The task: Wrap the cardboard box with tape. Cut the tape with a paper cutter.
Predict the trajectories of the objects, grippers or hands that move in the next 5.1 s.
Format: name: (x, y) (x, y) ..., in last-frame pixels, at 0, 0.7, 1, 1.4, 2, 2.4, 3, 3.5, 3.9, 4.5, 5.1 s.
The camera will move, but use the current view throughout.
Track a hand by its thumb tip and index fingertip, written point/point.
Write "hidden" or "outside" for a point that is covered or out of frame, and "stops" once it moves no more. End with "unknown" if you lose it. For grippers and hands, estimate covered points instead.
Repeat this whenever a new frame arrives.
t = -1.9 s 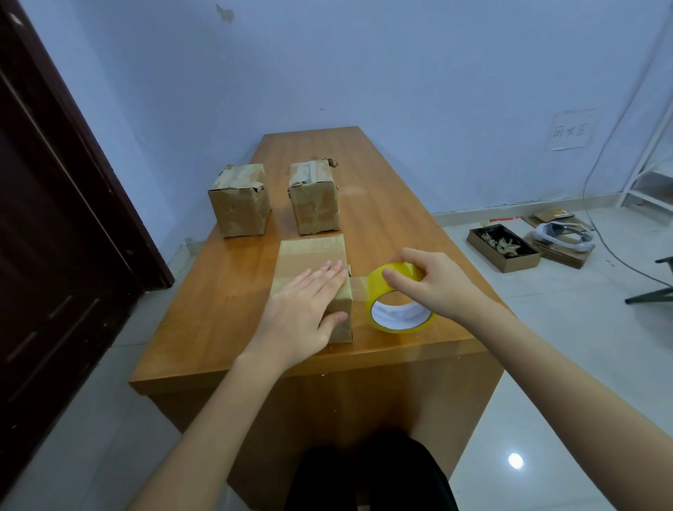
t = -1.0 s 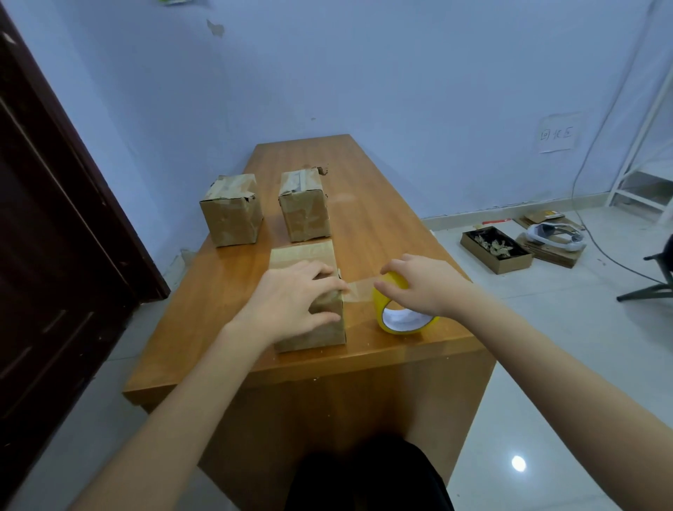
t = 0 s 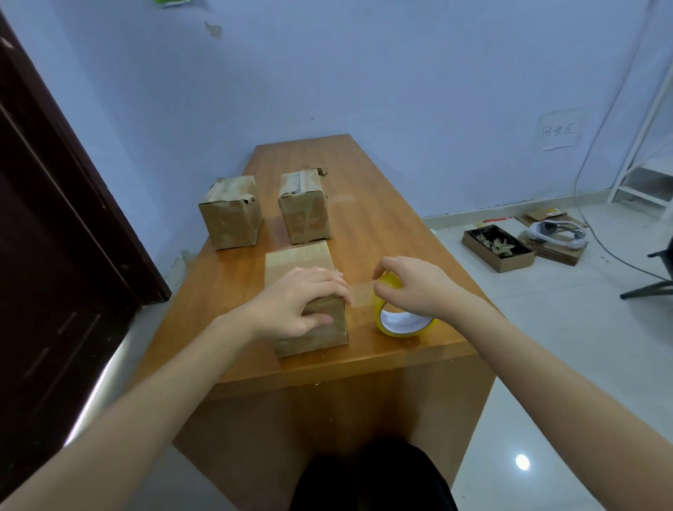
small taped cardboard box: (306, 296) (304, 297) (304, 297) (304, 297) (303, 297) (303, 297) (294, 296) stops
yellow tape roll: (405, 306) (388, 303) stops
small pink paper cutter: hidden hidden (444, 299) (446, 293) (398, 265) (366, 270) (349, 300) (342, 301) (342, 300) (347, 305) (347, 322)
left hand: (334, 318)/(353, 300) (333, 316)/(350, 296) (335, 315)/(349, 299) (333, 317)/(348, 297) (339, 308)/(332, 290) (334, 308)/(332, 289) (322, 310)/(324, 283) stops
right hand: (372, 278)/(373, 274) (415, 249)/(409, 262) (443, 286)/(455, 289) (432, 295)/(454, 289) (395, 254)/(389, 261) (354, 255)/(354, 270) (349, 283)/(348, 285) (344, 286)/(344, 295) (341, 283)/(339, 292) (348, 290)/(340, 300) (346, 300)/(336, 315)

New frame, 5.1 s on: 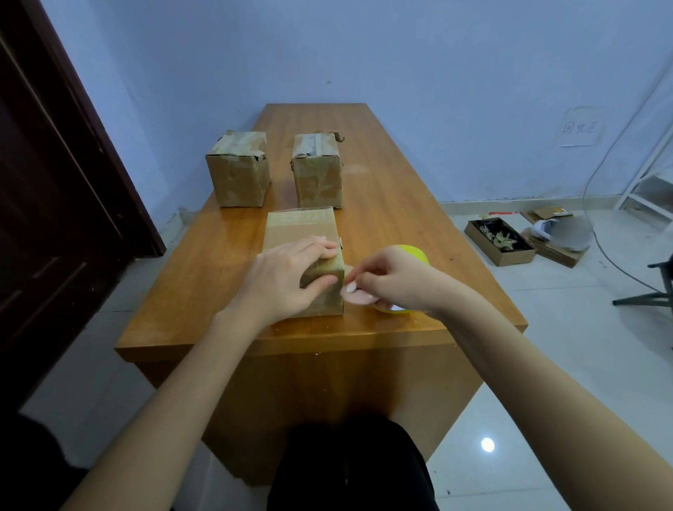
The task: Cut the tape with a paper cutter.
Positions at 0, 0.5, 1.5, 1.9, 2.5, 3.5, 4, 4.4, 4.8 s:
yellow tape roll: (399, 279) (399, 279) (399, 279) (399, 279) (399, 279) (408, 294) (423, 302) (432, 286) (430, 298)
small pink paper cutter: (359, 295) (406, 244) (446, 271) (442, 278) hidden hidden hidden hidden (445, 280)
left hand: (335, 278)/(335, 254) (338, 273)/(337, 250) (338, 273)/(339, 249) (338, 273)/(338, 250) (339, 273)/(336, 251) (337, 273)/(336, 251) (338, 273)/(337, 250) (336, 277)/(336, 253) (303, 260)/(283, 225)
right hand: (360, 272)/(347, 286) (410, 235)/(398, 234) (440, 260)/(446, 255) (440, 270)/(448, 271) (346, 259)/(351, 259) (380, 256)/(381, 263) (399, 257)/(398, 263) (418, 248)/(416, 256) (386, 290)/(389, 290)

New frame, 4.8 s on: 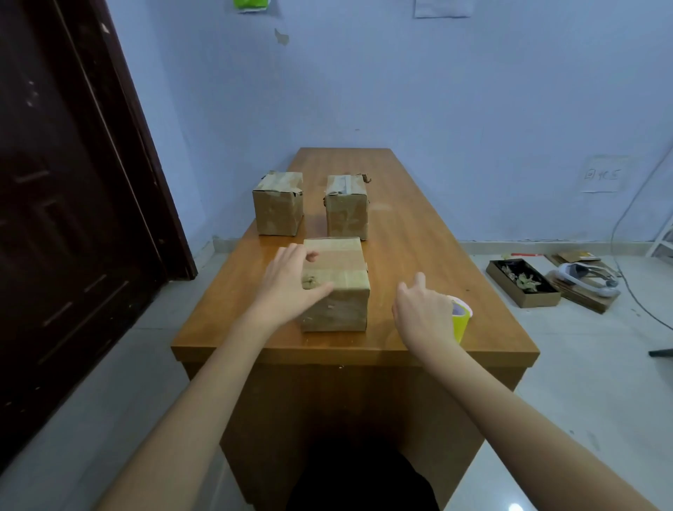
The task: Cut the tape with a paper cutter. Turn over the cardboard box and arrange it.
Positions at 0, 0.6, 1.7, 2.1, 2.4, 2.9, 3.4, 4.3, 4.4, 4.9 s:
small taped cardboard box: (334, 283) (334, 284) (340, 262) (406, 226) (429, 226) (426, 214) (427, 206) stops
yellow tape roll: (446, 321) (428, 319) stops
cardboard box with torn corner: (347, 206) (347, 206) (347, 206) (347, 206) (347, 206) (347, 206) (347, 206) (344, 204) (344, 205) (347, 179)
left hand: (334, 280)/(319, 250) (327, 301)/(301, 274) (341, 276)/(320, 237) (411, 229)/(389, 204) (435, 230)/(415, 210) (430, 219)/(410, 202) (430, 209)/(403, 196) (350, 197)/(329, 179) (351, 202)/(332, 186) (357, 170)/(336, 151)
right hand: (406, 312)/(409, 311) (361, 293)/(355, 246) (343, 278)/(362, 248) (408, 236)/(426, 215) (435, 234)/(448, 216) (431, 219)/(442, 204) (430, 217)/(448, 200) (350, 203)/(360, 194) (350, 206)/(362, 192) (358, 177)/(367, 164)

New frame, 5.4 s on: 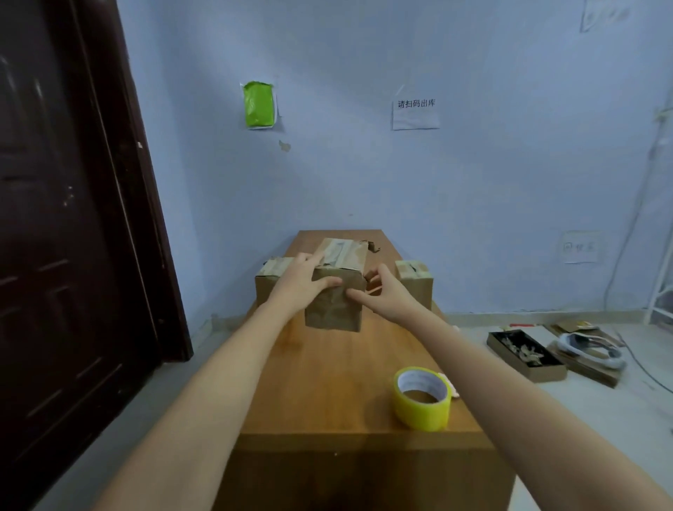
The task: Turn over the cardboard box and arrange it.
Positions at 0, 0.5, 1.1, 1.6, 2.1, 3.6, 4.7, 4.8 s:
cardboard box with torn corner: (339, 283) (327, 329) (323, 370) (309, 371) (324, 373) (344, 377) (351, 377) (344, 378)
left hand: (342, 275)/(324, 247) (321, 316)/(300, 295) (302, 384)/(292, 371) (281, 350)/(288, 360) (301, 329)/(303, 327) (316, 329)/(319, 316) (335, 336)/(316, 346) (329, 339)/(319, 349)
right hand: (344, 291)/(365, 282) (328, 327)/(346, 311) (307, 372)/(318, 346) (288, 349)/(295, 335) (317, 325)/(322, 315) (327, 324)/(319, 324) (324, 323)/(333, 320) (323, 325)/(334, 321)

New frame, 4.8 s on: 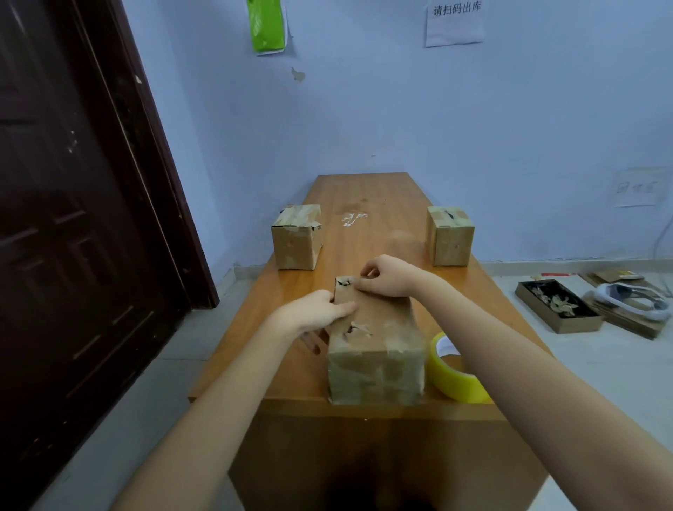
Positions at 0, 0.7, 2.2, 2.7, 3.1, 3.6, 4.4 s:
cardboard box with torn corner: (375, 341) (341, 331) (364, 327) stops
left hand: (358, 298)/(346, 309) (360, 280)/(360, 270) (396, 315)/(394, 318) (394, 313)/(393, 308) (393, 320)/(397, 313) (385, 317)/(400, 314) (395, 342)/(396, 321)
right hand: (350, 281)/(362, 276) (377, 294)/(388, 285) (399, 330)/(397, 318) (399, 323)/(398, 324) (398, 320)/(394, 322) (400, 321)/(395, 320) (427, 353)/(399, 328)

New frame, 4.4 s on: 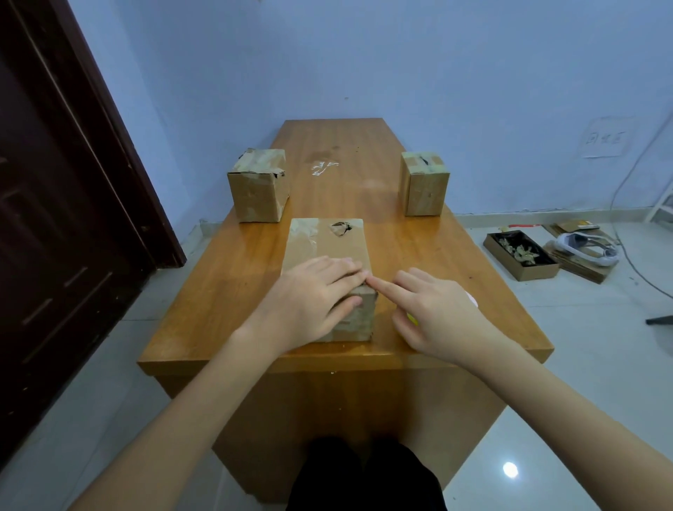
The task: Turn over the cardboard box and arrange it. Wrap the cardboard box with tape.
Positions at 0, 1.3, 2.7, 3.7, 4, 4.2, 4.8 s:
yellow tape roll: (426, 317) (464, 290) (449, 291) (439, 282) (434, 291) (444, 286) (456, 286)
left hand: (361, 295)/(363, 272) (427, 278)/(418, 239) (390, 238)/(393, 248) (385, 231)/(368, 217) (388, 251)/(379, 206) (407, 246)/(420, 254) (407, 252)/(412, 248)
right hand: (394, 305)/(366, 280) (458, 328)/(456, 228) (448, 321)/(442, 228) (435, 314)/(451, 233) (426, 322)/(449, 235) (438, 319)/(461, 231) (452, 316)/(463, 227)

